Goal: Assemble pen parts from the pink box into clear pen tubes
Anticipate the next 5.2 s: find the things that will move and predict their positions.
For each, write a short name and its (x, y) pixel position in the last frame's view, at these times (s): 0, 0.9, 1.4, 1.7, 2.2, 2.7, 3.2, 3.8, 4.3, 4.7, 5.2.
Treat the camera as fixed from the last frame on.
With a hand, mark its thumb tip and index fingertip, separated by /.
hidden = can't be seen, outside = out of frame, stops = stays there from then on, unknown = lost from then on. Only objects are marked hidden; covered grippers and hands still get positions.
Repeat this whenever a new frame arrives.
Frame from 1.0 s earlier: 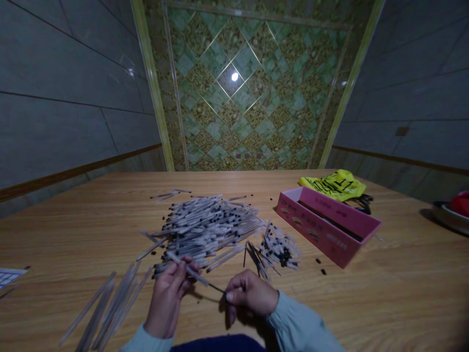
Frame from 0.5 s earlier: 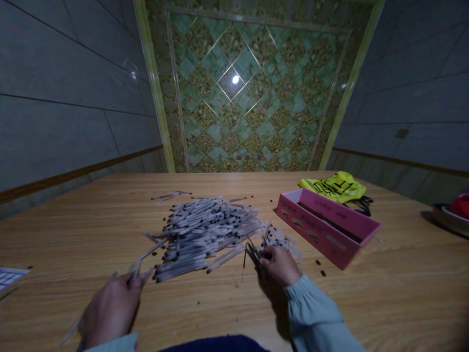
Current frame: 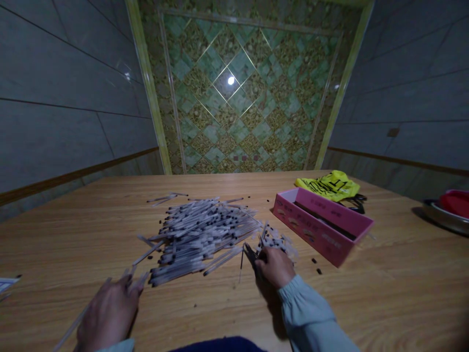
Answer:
clear pen tube: (222, 262) (219, 269) (214, 267) (197, 273) (198, 283) (198, 277) (197, 284) (197, 280) (192, 278) (187, 273) (196, 276)
clear pen cap with black tip: hidden hidden hidden (218, 281) (215, 306) (219, 289) (215, 301) (215, 298) (215, 296) (267, 241) (274, 241)
right hand: (261, 261)/(262, 258) (226, 270)/(225, 273) (221, 272)/(217, 268) (222, 271)/(213, 286) (216, 301)/(214, 314) (210, 291)/(217, 303) (215, 283)/(209, 313) (215, 300)/(219, 302) (208, 300)/(210, 314) (267, 241)/(267, 241) (273, 242)/(272, 240)

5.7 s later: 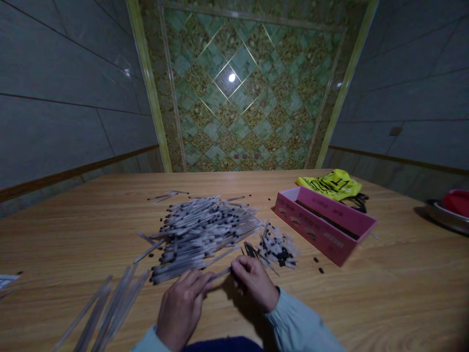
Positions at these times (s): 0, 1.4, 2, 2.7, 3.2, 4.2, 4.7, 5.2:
clear pen tube: (208, 280) (207, 283) (206, 282) (206, 282) (205, 281) (184, 270) (126, 283) (130, 276)
thin black ink refill: hidden hidden hidden hidden hidden (213, 291) (256, 249) (258, 251)
left hand: (209, 286)/(218, 275) (204, 284)/(212, 284) (203, 284)/(211, 283) (203, 283)/(212, 283) (200, 283)/(210, 281) (182, 266)/(189, 264) (142, 278)/(133, 291) (151, 271)/(148, 271)
right hand: (231, 261)/(235, 277) (232, 278)/(233, 281) (230, 280)/(231, 276) (229, 282)/(232, 272) (235, 265)/(236, 269) (219, 298)/(223, 312) (261, 254)/(262, 259) (267, 250)/(270, 251)

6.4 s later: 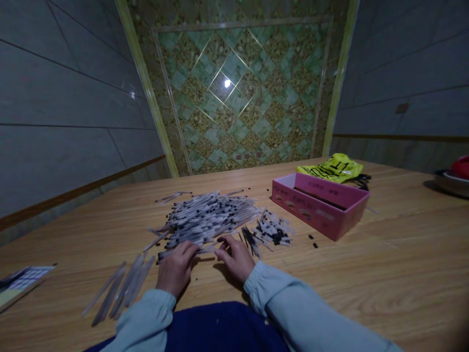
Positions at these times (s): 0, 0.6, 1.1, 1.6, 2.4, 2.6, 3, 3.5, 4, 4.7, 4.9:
clear pen tube: (208, 249) (213, 244) (204, 234) (200, 245) (192, 243) (194, 244) (195, 246) (206, 248) stops
clear pen cap with black tip: hidden hidden (222, 243) (214, 261) (267, 221) (269, 225) hidden hidden hidden hidden hidden
left hand: (194, 255)/(200, 250) (203, 258)/(207, 259) (210, 244)/(213, 243) (208, 249)/(211, 249) (197, 243)/(200, 242) (200, 244)/(204, 242) (204, 250)/(209, 249) (198, 256)/(211, 246) stops
right hand: (217, 253)/(216, 242) (223, 247)/(223, 252) (222, 240)/(223, 248) (217, 261)/(216, 275) (267, 222)/(269, 224) (268, 224)/(272, 225) (243, 226)/(245, 231) (228, 237)/(236, 253) (227, 240)/(235, 254) (228, 250)/(229, 249) (228, 246)/(230, 251)

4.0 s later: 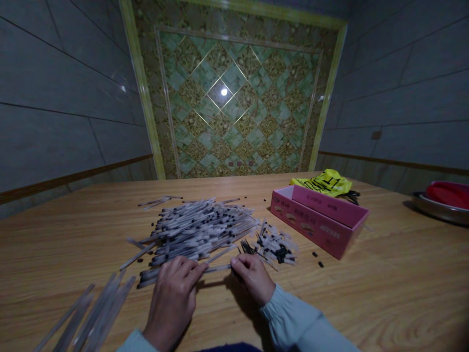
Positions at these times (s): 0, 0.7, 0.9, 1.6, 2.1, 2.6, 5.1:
clear pen tube: (207, 270) (205, 270) (206, 270) (206, 270) (206, 270) (206, 273) (148, 253)
left hand: (193, 278)/(210, 267) (193, 276)/(207, 268) (192, 276)/(207, 269) (194, 275)/(206, 269) (191, 276)/(205, 268) (200, 277)/(209, 270) (157, 260)/(157, 259)
right hand: (230, 258)/(238, 275) (229, 270)/(230, 268) (229, 265)/(232, 272) (229, 264)/(232, 270) (228, 265)/(232, 262) (224, 272)/(230, 272) (263, 246)/(265, 245)

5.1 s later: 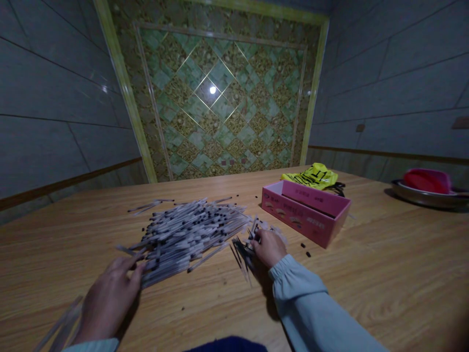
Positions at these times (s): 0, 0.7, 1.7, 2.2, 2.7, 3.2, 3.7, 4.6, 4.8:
clear pen tube: (207, 257) (207, 257) (207, 257) (207, 257) (207, 257) (207, 257) (204, 252) (197, 259) (193, 265)
dark blue cloth: (227, 345) (264, 349) (220, 343) (204, 337) (208, 322) (257, 264) stops
left hand: (147, 265)/(147, 263) (220, 324)/(233, 320) unknown
right hand: (253, 241)/(256, 241) (256, 274)/(256, 266) (301, 285)/(294, 280) (305, 290)/(291, 278) (252, 277)/(248, 265) (216, 312)/(213, 293) (209, 257)/(208, 256) (210, 252)/(205, 273) (206, 266)/(201, 285)

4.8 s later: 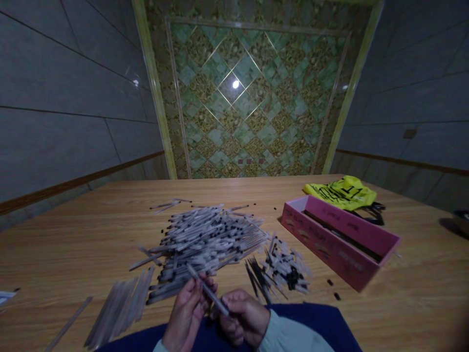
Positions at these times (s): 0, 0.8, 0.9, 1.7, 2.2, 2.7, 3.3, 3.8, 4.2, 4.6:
clear pen tube: (209, 291) (202, 287) (202, 287) (201, 289) (195, 282) (202, 286) (205, 285) (210, 286) (211, 291) (227, 312)
clear pen cap with black tip: (224, 311) (219, 302) (219, 301) (223, 313) (270, 260) hidden hidden hidden hidden hidden
dark blue cloth: (289, 324) (289, 324) (289, 324) (289, 324) (289, 324) (289, 324) outside outside (314, 341) (314, 341)
left hand: (206, 283)/(205, 277) (209, 286)/(208, 284) (207, 285)/(206, 283) (203, 284)/(200, 280) (200, 285)/(199, 277) (207, 286)/(205, 279) (207, 280)/(206, 272) (216, 288)/(213, 281) (217, 286)/(213, 282) (230, 304)/(237, 306)
right hand: (223, 299)/(216, 317) (217, 305)/(219, 317) (215, 305)/(219, 317) (214, 311)/(222, 329) (270, 261)/(272, 265) (264, 269)/(266, 269) outside/(232, 348) outside (246, 275)/(246, 297) (241, 276)/(234, 269)

